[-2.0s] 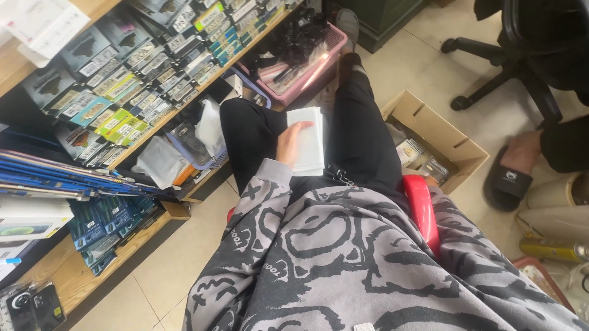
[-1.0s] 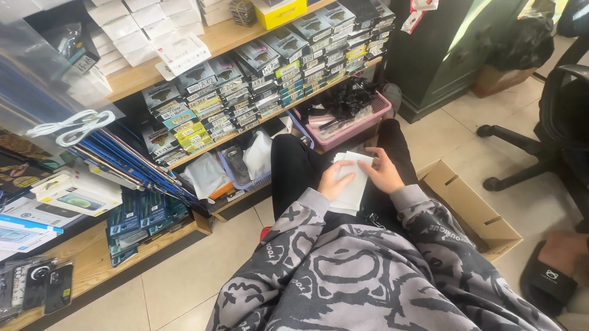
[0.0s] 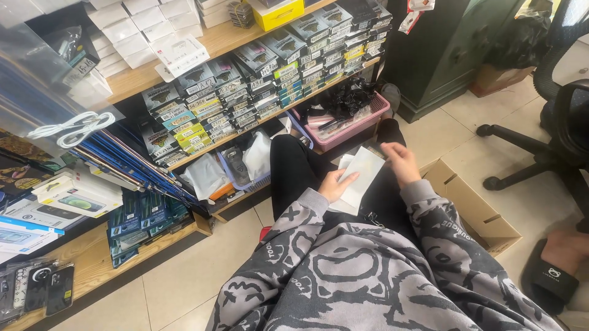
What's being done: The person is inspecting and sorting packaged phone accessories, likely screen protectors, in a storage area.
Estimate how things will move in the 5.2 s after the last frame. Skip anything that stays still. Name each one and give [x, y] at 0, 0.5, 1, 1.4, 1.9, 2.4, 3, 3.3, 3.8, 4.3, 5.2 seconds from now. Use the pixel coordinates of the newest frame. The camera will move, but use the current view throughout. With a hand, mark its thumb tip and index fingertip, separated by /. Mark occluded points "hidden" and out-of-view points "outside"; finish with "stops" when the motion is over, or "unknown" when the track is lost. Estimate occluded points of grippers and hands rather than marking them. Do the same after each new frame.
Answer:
white translucent sleeve: [360, 173] [358, 173] [346, 166] [341, 163] [341, 162] [342, 164] [344, 163] [336, 160] stops
black screen protector with gold logo: [371, 158] [386, 142] [373, 155] [366, 155] [365, 152] [365, 153] [368, 156] [360, 148] [362, 149] stops
left hand: [361, 174]/[359, 181] [360, 170]/[355, 181] [356, 167]/[354, 179] [351, 164]/[350, 174] [349, 163]/[349, 174] [349, 165]/[349, 175] [352, 164]/[351, 175] [343, 161]/[345, 172] stops
right hand: [381, 144]/[379, 150] [399, 137]/[398, 142] [387, 144]/[386, 147] [373, 151]/[369, 136] [368, 152]/[363, 142] [356, 165]/[351, 149] [373, 150]/[377, 130] [352, 170]/[345, 160] [372, 150]/[366, 142] [356, 168]/[351, 152] [354, 168]/[348, 154]

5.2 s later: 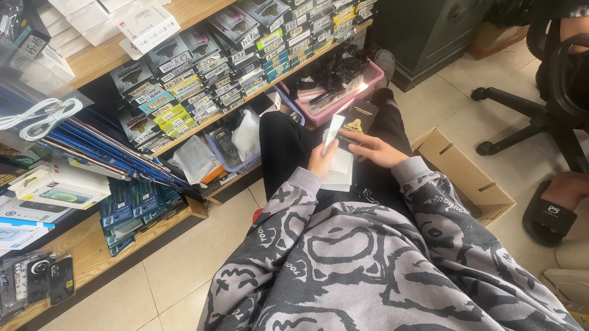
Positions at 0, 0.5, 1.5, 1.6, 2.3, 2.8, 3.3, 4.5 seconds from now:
right hand: [346, 144]/[340, 129] [357, 134]/[349, 126] [353, 141]/[345, 140] [358, 133]/[351, 125] [346, 148]/[337, 136] [364, 125]/[370, 102] [345, 152]/[336, 148] [348, 146]/[340, 135]

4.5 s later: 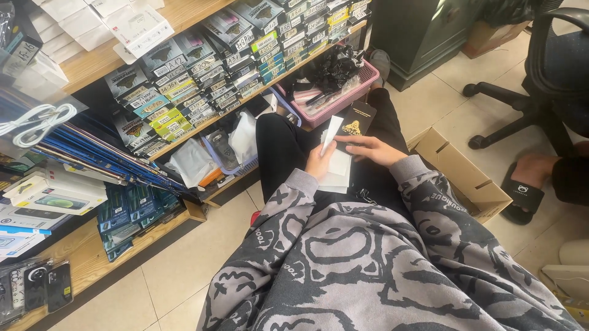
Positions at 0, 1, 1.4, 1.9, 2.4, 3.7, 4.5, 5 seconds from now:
stack of white sleeves: [336, 169] [337, 171] [337, 162] [339, 159] [336, 159] [318, 94] [264, 139] [265, 169]
white translucent sleeve: [329, 138] [334, 138] [342, 161] [344, 160] [342, 161] [316, 105] [262, 151] [261, 181]
black screen protector with gold logo: [354, 126] [358, 127] [367, 116] [363, 107] [364, 108] [467, 166] [378, 210] [394, 238]
left hand: [337, 140]/[339, 152] [342, 139]/[342, 145] [341, 138]/[336, 141] [345, 135]/[341, 140] [341, 136]/[340, 144] [313, 85]/[318, 97] [260, 129]/[267, 141] [259, 161]/[269, 167]
right hand: [344, 147]/[336, 136] [356, 125]/[355, 127] [365, 116]/[373, 112] [363, 110]/[365, 106] [361, 107]/[362, 101] [471, 165]/[467, 166] [380, 209]/[381, 215] [397, 237]/[397, 252]

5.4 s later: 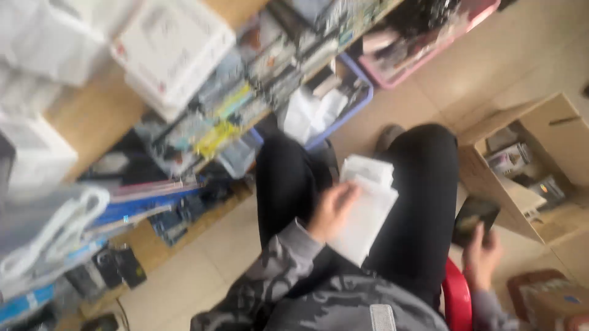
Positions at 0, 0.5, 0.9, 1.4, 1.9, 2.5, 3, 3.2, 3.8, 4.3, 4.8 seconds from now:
stack of white sleeves: [363, 199] [339, 220] [346, 223] [337, 235] [336, 243] [338, 257] [339, 255] [341, 256] [344, 263] [343, 250] [342, 244]
white translucent sleeve: [363, 221] [341, 237] [347, 238] [339, 249] [341, 253] [345, 263] [347, 260] [347, 261] [352, 268] [350, 253] [373, 234]
black screen protector with gold logo: [475, 222] [475, 191] [468, 211] [458, 238] [462, 163] [382, 218] [387, 213] [378, 225] [376, 233] [353, 253] [373, 234]
open cardboard box: [532, 171] [533, 171] [510, 191] [491, 202] [501, 227] stops
left hand: [359, 192]/[365, 192] [334, 207]/[343, 207] [343, 208]/[351, 208] [343, 223]/[342, 208] [345, 239]/[337, 214] [352, 253]/[341, 221] [352, 251]/[337, 219] [353, 252]/[339, 220] [362, 262]/[348, 228] [358, 246]/[350, 220] [352, 230]/[352, 214]
right hand: [483, 226]/[478, 237] [474, 191]/[487, 190] [456, 226]/[457, 222] [457, 239]/[462, 237] [465, 178]/[473, 170] [379, 228]/[384, 229] [384, 227]/[385, 218] [374, 236]/[376, 232] [383, 240]/[400, 207] [368, 241]/[370, 216] [393, 223]/[398, 203]

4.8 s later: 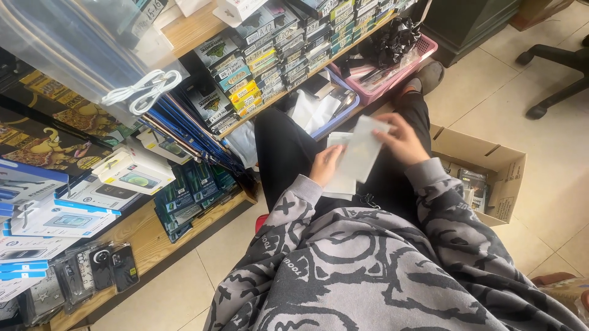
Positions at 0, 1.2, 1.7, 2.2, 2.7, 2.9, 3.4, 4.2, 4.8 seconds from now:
stack of white sleeves: [340, 168] [346, 168] [346, 167] [341, 164] [345, 166] [345, 167] [343, 176] [342, 177] [346, 180]
white translucent sleeve: [364, 149] [461, 196] hidden hidden hidden hidden hidden hidden hidden
black screen protector with gold logo: [364, 149] [461, 196] hidden hidden hidden hidden hidden hidden hidden
white translucent sleeve: hidden [347, 169] [346, 167] [342, 163] [350, 163] [351, 163] [357, 157] [356, 156] [344, 148]
black screen protector with large gold artwork: hidden hidden hidden hidden [351, 163] [352, 163] [359, 155] [388, 121] [366, 143]
left hand: [346, 144]/[347, 145] [352, 159]/[357, 155] [351, 160]/[357, 156] [348, 151]/[347, 145] [347, 150]/[343, 135] [342, 146]/[343, 134] [356, 155]/[354, 161] [353, 150]/[351, 161] [355, 152]/[353, 166]
right hand: [377, 131]/[379, 118] [440, 192]/[441, 191] [442, 180]/[446, 179] [372, 127]/[371, 124] [366, 143]/[367, 129] [368, 140]/[368, 128] [375, 129]/[372, 135] [404, 113]/[409, 116] [381, 122]/[380, 126]

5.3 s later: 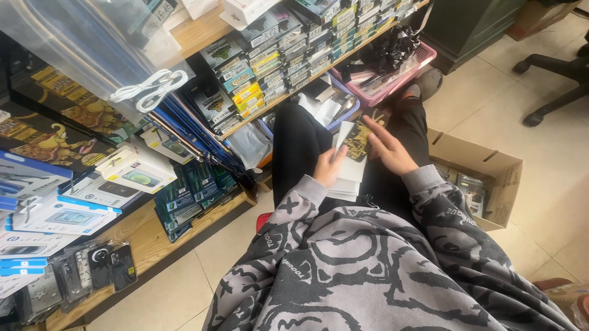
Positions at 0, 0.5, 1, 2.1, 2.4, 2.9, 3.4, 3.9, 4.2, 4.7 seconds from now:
right hand: [368, 135]/[362, 119] [370, 133]/[364, 119] [356, 156]/[347, 142] [354, 158]/[345, 155] [376, 132]/[375, 116] [354, 157]/[343, 149] [380, 129]/[372, 118] [356, 150]/[352, 130] [356, 151]/[349, 140] [364, 141]/[367, 115]

